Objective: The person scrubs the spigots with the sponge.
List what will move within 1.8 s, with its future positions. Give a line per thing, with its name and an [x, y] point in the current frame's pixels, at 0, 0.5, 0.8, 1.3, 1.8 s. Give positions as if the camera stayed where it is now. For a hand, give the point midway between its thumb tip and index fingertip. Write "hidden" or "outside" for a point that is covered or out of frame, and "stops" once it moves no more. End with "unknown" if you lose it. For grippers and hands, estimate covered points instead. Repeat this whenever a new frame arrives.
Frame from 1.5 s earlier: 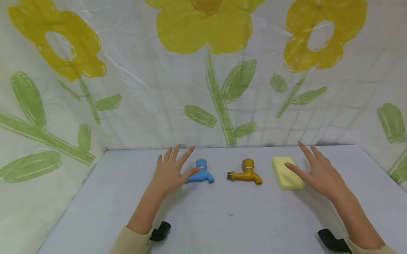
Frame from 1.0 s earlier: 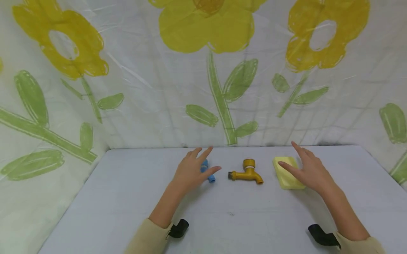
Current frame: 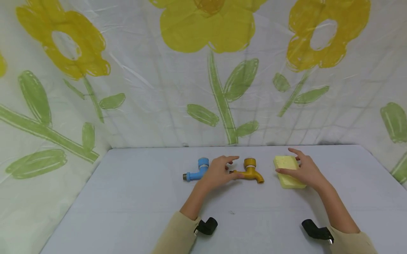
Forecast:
left hand: [239, 167] [243, 174] stops

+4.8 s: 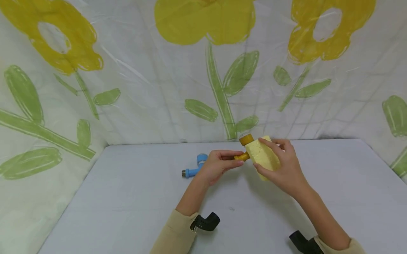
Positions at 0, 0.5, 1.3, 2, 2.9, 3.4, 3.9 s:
pale yellow sponge: [263, 157] [271, 151] [268, 152] [261, 158] [267, 156] [262, 159] [260, 160]
left hand: [240, 158] [242, 160] [243, 160] [239, 158] [240, 154] [239, 154] [237, 149]
right hand: [256, 153] [262, 148] [260, 150] [254, 157] [259, 152] [254, 154] [253, 155]

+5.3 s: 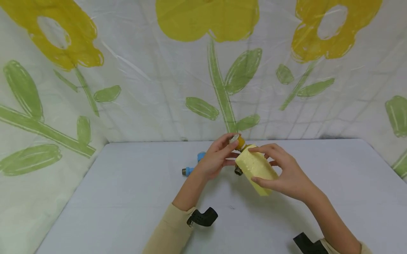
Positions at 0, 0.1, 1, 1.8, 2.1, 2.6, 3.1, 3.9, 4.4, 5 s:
yellow spigot: [242, 147] [241, 147] [236, 153] [241, 154] [240, 154] stops
pale yellow sponge: [257, 170] [257, 170] [263, 169] [275, 161] [272, 163] [274, 162] [277, 161] [281, 157] [275, 157] [271, 154]
left hand: [237, 139] [236, 139] [236, 139] [232, 146] [232, 145] [231, 145] [235, 148] [236, 147] [235, 146] [234, 144]
right hand: [249, 165] [249, 164] [254, 164] [267, 155] [266, 156] [267, 156] [269, 156] [273, 153] [266, 153] [262, 151]

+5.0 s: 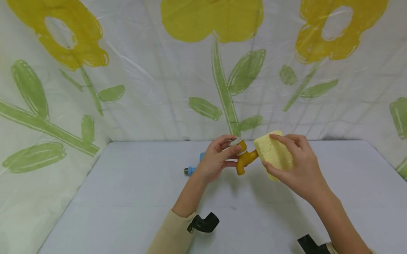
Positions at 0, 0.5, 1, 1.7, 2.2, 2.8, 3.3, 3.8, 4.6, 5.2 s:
pale yellow sponge: [274, 155] [268, 158] [263, 160] [267, 159] [266, 160] [261, 164] [265, 163] [264, 165] [268, 163] [264, 166]
right hand: [264, 152] [260, 157] [256, 160] [259, 159] [259, 159] [255, 163] [258, 161] [257, 162] [259, 161] [256, 165]

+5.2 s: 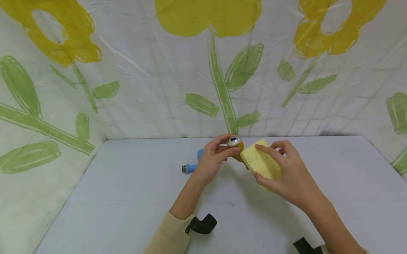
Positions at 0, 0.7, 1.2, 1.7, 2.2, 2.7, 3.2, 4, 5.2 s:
yellow spigot: [238, 152] [238, 154] [238, 157] [241, 154] [247, 150] [247, 151] [248, 151] [244, 144] [244, 143]
pale yellow sponge: [261, 163] [265, 157] [263, 160] [266, 154] [264, 153] [268, 151] [268, 151] [261, 156] [257, 160]
left hand: [234, 143] [231, 140] [232, 140] [230, 140] [232, 142] [234, 144] [234, 144] [228, 138] [226, 138]
right hand: [254, 162] [258, 159] [257, 162] [260, 156] [268, 142] [270, 141] [270, 142] [263, 147] [258, 152]

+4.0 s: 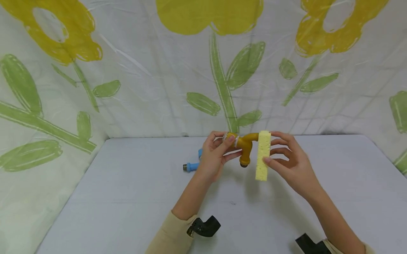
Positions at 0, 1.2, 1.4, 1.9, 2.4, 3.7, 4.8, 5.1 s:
yellow spigot: [245, 143] [245, 142] [244, 142] [242, 139] [245, 139] [239, 135] [241, 135] [243, 136]
pale yellow sponge: [263, 155] [259, 159] [257, 160] [256, 153] [261, 150] [256, 162] [257, 158] [258, 156]
left hand: [229, 137] [227, 137] [227, 137] [226, 135] [228, 134] [221, 131] stops
right hand: [265, 146] [259, 151] [258, 152] [256, 148] [260, 146] [255, 159] [256, 151] [258, 149]

